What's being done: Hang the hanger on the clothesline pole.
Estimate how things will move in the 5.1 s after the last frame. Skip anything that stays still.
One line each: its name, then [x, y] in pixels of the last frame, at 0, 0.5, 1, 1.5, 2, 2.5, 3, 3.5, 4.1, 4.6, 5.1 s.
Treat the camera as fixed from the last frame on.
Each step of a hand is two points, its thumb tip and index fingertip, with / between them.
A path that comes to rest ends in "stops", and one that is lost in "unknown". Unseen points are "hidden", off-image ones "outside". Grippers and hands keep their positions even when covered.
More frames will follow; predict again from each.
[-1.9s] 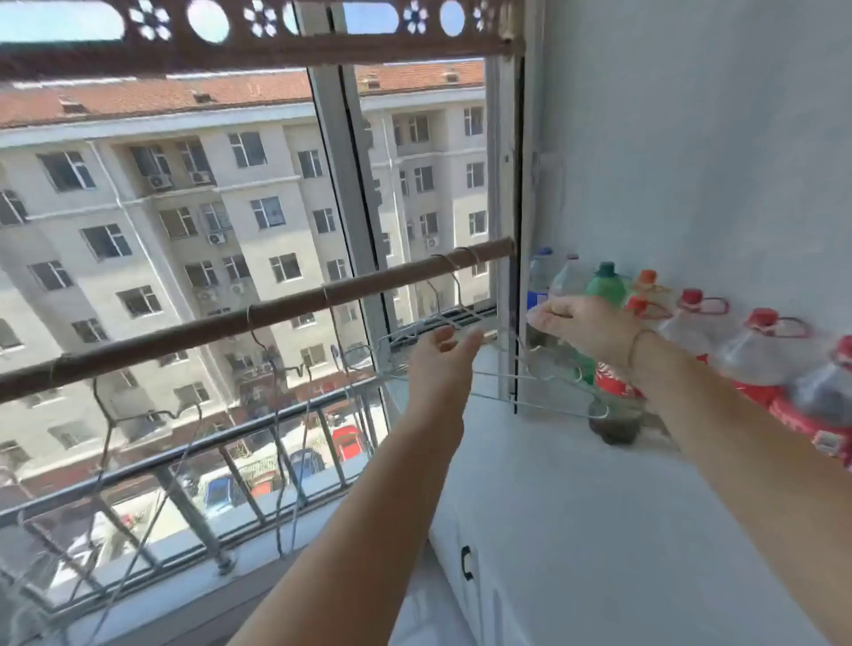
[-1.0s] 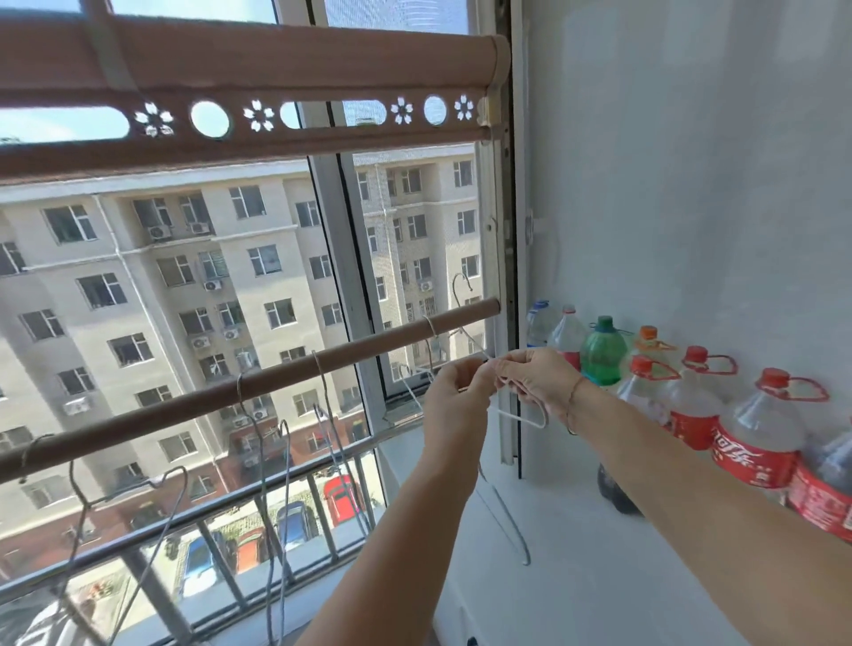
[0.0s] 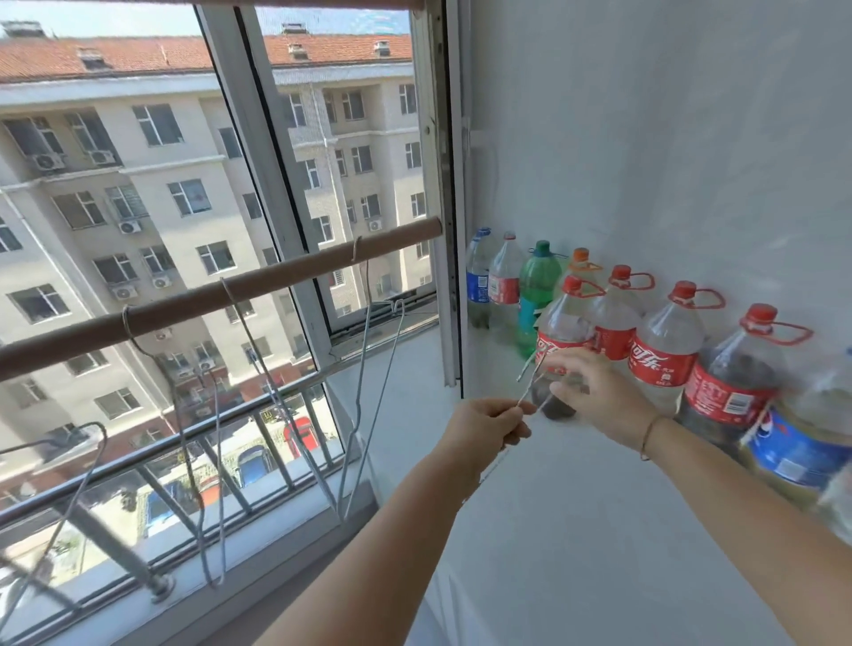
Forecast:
white wire hanger: [513, 420] [543, 370] [457, 317] [437, 321] stops
gray wire hanger: [370, 393] [370, 393] [370, 393] [370, 393] [350, 362] [374, 409] [394, 496] [450, 500] [434, 402] [410, 386] [406, 345]
left hand: [516, 411]/[534, 412] [492, 331]/[495, 328] [458, 275]/[462, 272] [370, 297]/[367, 291] [367, 327]/[378, 329] [379, 374]/[385, 369] [368, 482]/[390, 480] [409, 449]/[417, 471] [397, 323]/[398, 336] [357, 326]/[360, 335] [37, 416]/[38, 398]
right hand: [553, 384]/[537, 365] [567, 342]/[557, 355] [462, 280]/[453, 281] [466, 316]/[469, 299] [365, 392]/[367, 378] [393, 391]/[386, 403] [435, 457]/[423, 427] [456, 483]/[444, 492] [389, 328]/[381, 342] [366, 320]/[362, 335] [166, 401]/[165, 358]

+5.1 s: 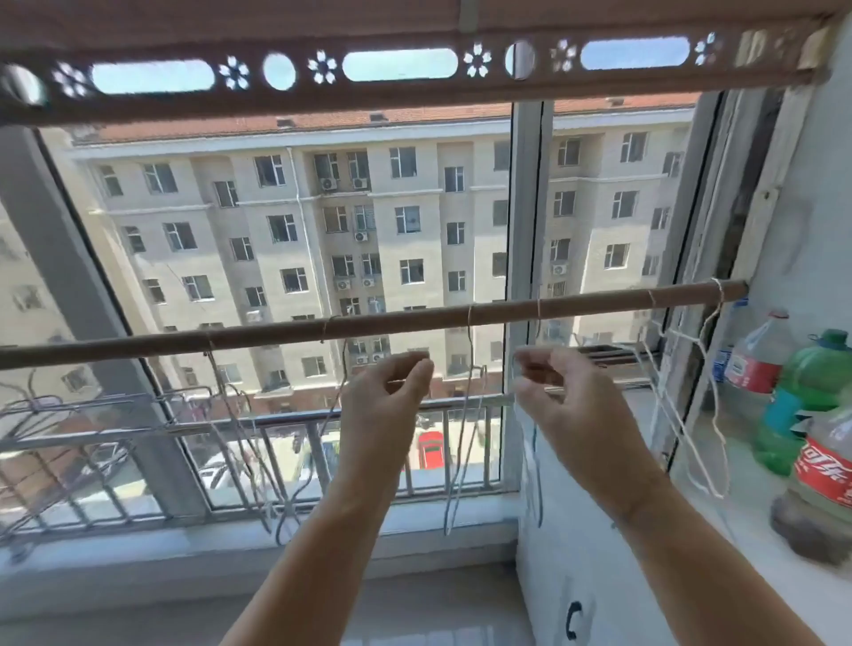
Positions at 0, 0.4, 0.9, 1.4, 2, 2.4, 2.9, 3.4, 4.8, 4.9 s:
gray wire hanger: [339, 426] [339, 426] [335, 430] [351, 425] [341, 468] [334, 546] [369, 479] [375, 446] [365, 427] [365, 427]
dark gray wire hanger: [246, 446] [246, 446] [246, 446] [246, 446] [246, 446] [246, 446] [246, 446] [246, 446] [271, 435] [289, 421]
pale pink wire hanger: [260, 459] [260, 459] [260, 459] [260, 459] [260, 459] [260, 459] [260, 459] [260, 459] [225, 503] [205, 506]
left hand: [432, 360]/[435, 349] [310, 392]/[315, 382] [325, 418]/[339, 423] [350, 394]/[359, 400] [328, 465]/[343, 462] [307, 497]/[322, 495] [359, 427]/[367, 425] [371, 391]/[373, 399] [215, 418]/[219, 424] [208, 420]/[208, 425]
right hand: [512, 377]/[510, 346] [327, 425]/[337, 409] [306, 445]/[307, 445] [352, 412]/[342, 418] [364, 451]/[363, 444] [369, 529]/[355, 533] [355, 472]/[330, 462] [373, 420]/[358, 423] [215, 419]/[204, 439] [233, 408]/[213, 426]

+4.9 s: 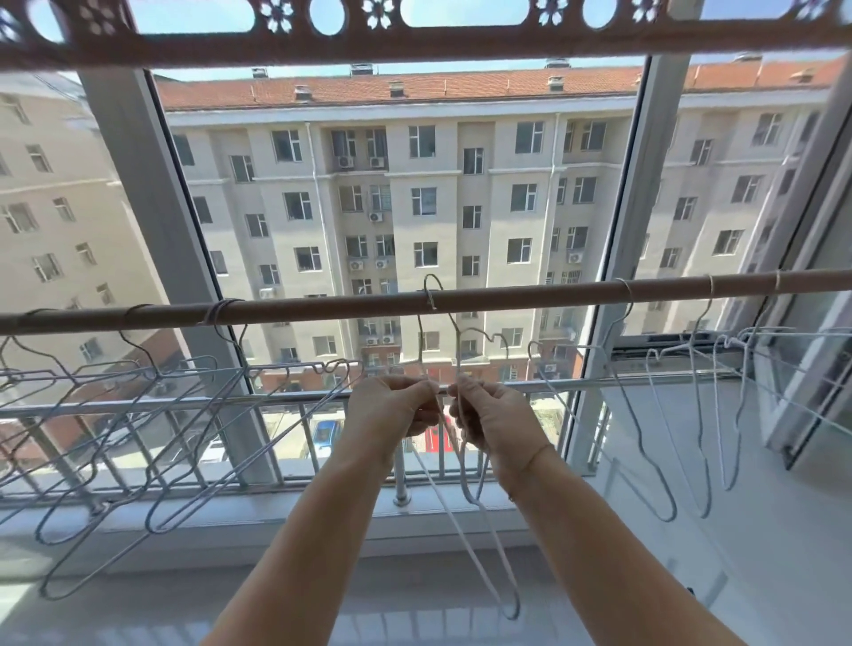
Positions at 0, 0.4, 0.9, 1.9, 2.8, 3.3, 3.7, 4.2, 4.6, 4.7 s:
dark gray wire hanger: [477, 393] [483, 379] [451, 368] [517, 421] [504, 580] [513, 550] [545, 424] [527, 423] [517, 402] [517, 402]
pale pink wire hanger: [453, 473] [412, 459] [410, 453] [415, 420] stops
left hand: [436, 386]/[440, 391] [408, 377]/[411, 377] [407, 377]/[410, 379] [503, 374]/[510, 374] [495, 542]/[495, 542] [521, 479]/[523, 490] [563, 369]/[571, 379] [540, 383]/[546, 384] [391, 339]/[389, 326] [371, 352]/[366, 344]
right hand: [458, 375]/[446, 393] [467, 352]/[458, 369] [445, 333]/[436, 347] [512, 391]/[519, 402] [562, 533]/[555, 512] [525, 562]/[520, 571] [552, 450]/[536, 448] [546, 437]/[532, 436] [533, 416]/[532, 390] [468, 419]/[463, 399]

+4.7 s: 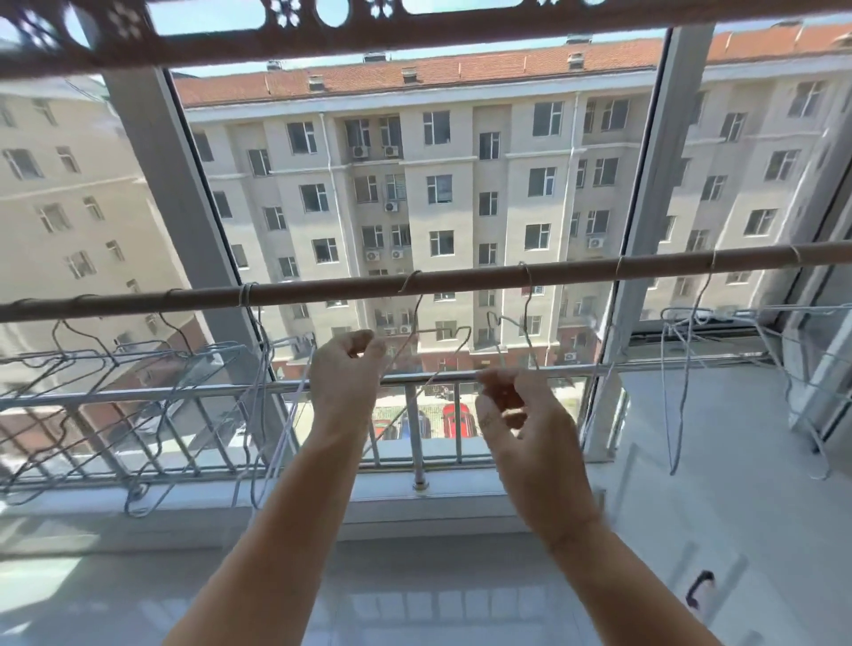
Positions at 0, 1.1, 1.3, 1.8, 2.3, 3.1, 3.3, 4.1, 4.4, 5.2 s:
pale pink wire hanger: [406, 373] [423, 421] [425, 417] [373, 471] [402, 541] [392, 443] [397, 450] [345, 428] stops
gray wire hanger: [266, 406] [266, 406] [266, 406] [266, 406] [266, 406] [266, 406] [266, 406] [266, 406] [263, 398] [349, 400]
pink wire hanger: [273, 440] [273, 440] [273, 440] [273, 440] [273, 440] [273, 440] [273, 440] [273, 440] [242, 424] [260, 428]
left hand: [385, 334]/[380, 327] [409, 378]/[418, 380] [430, 350]/[450, 362] [393, 427]/[399, 420] [378, 488]/[391, 490] [416, 343]/[419, 337] [420, 360]/[423, 357] [213, 357]/[206, 346] [232, 379]/[243, 374] [250, 375]/[260, 373]
right hand: [479, 396]/[473, 377] [424, 405]/[421, 414] [418, 389]/[408, 402] [419, 429]/[416, 430] [455, 511]/[452, 533] [409, 361]/[393, 366] [412, 376]/[395, 381] [240, 381]/[252, 375] [230, 380]/[233, 385] [353, 367]/[350, 370]

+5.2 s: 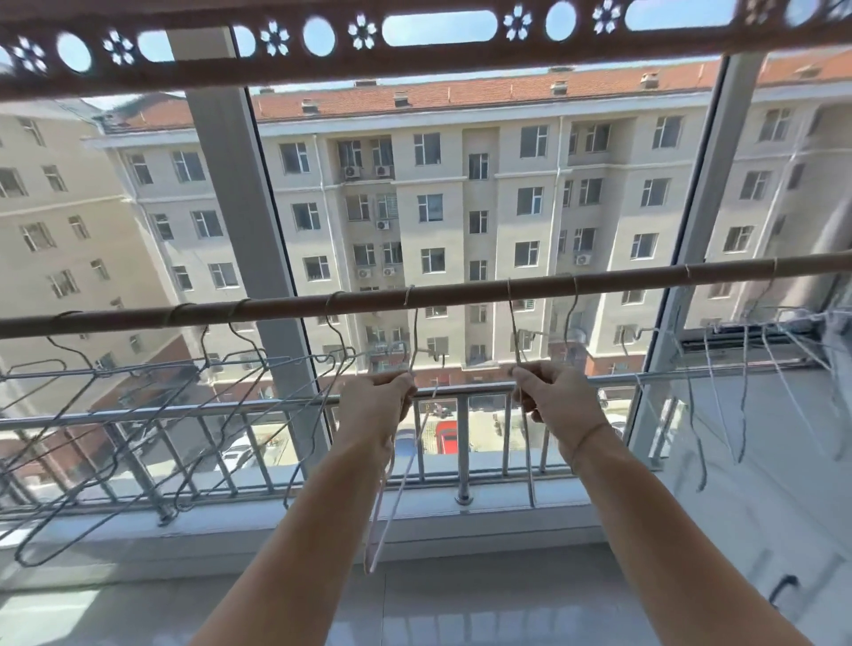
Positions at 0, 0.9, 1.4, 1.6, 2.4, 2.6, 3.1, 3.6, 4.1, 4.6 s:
gray wire hanger: [524, 400] [478, 396] stops
pink wire hanger: [403, 433] [432, 442] [448, 467] [424, 517] [476, 564] [495, 560] [512, 518] [499, 461] [415, 419] [415, 419]
left hand: [410, 378]/[417, 376] [412, 381]/[408, 383] [428, 414]/[420, 416] [412, 474]/[413, 472] [419, 505]/[423, 503] [439, 486]/[433, 493] [463, 425]/[469, 421] [445, 375]/[454, 382] [326, 368]/[336, 361] [142, 371]/[147, 357]
right hand: [515, 368]/[507, 372] [378, 405]/[385, 413] [406, 437]/[405, 449] [428, 466]/[425, 475] [485, 530]/[477, 545] [480, 520]/[466, 534] [460, 451]/[442, 455] [439, 390]/[422, 403] [376, 380]/[387, 353] [172, 425]/[177, 403]

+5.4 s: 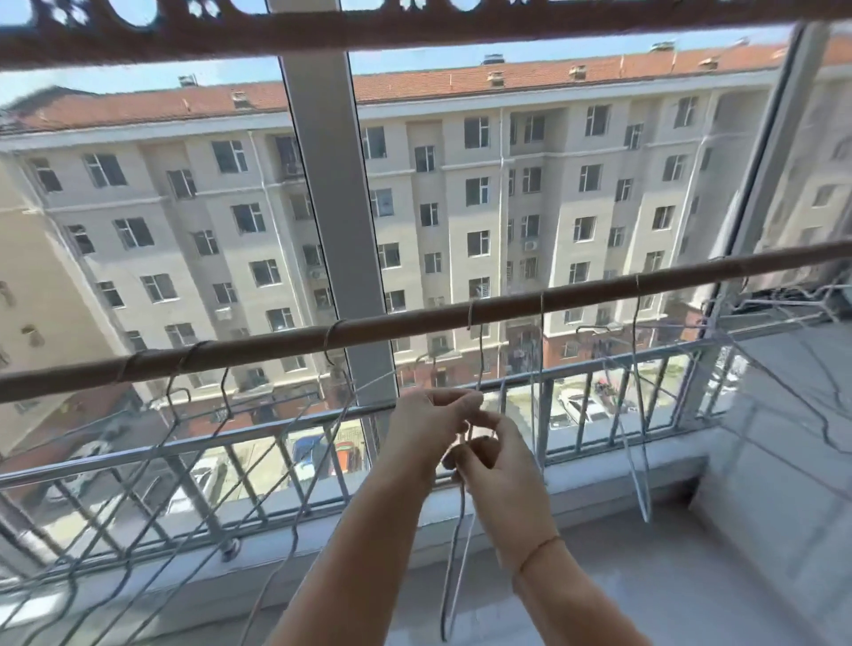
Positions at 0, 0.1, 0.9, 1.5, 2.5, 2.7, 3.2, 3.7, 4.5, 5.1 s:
pale blue wire hanger: [466, 473] [466, 465] [453, 527] [498, 565] [511, 484] [505, 486] [476, 441] stops
pale pink wire hanger: [339, 459] [339, 459] [339, 459] [339, 459] [339, 459] [339, 459] [339, 459] [201, 491] [271, 528] [299, 598]
left hand: [480, 395]/[484, 403] [479, 386]/[483, 391] [450, 492]/[463, 492] [458, 515]/[469, 508] [483, 379]/[487, 379] [485, 392]/[490, 392] [345, 410]/[348, 403] [192, 454]/[215, 445] [275, 440]/[274, 446] [277, 591]/[292, 585]
right hand: [453, 442]/[457, 415] [453, 426]/[453, 404] [479, 445]/[477, 416] [515, 533]/[511, 551] [480, 397]/[465, 417] [483, 406]/[469, 431] [407, 434]/[400, 410] [187, 486]/[211, 483] [259, 455]/[246, 486] [337, 568]/[333, 530]

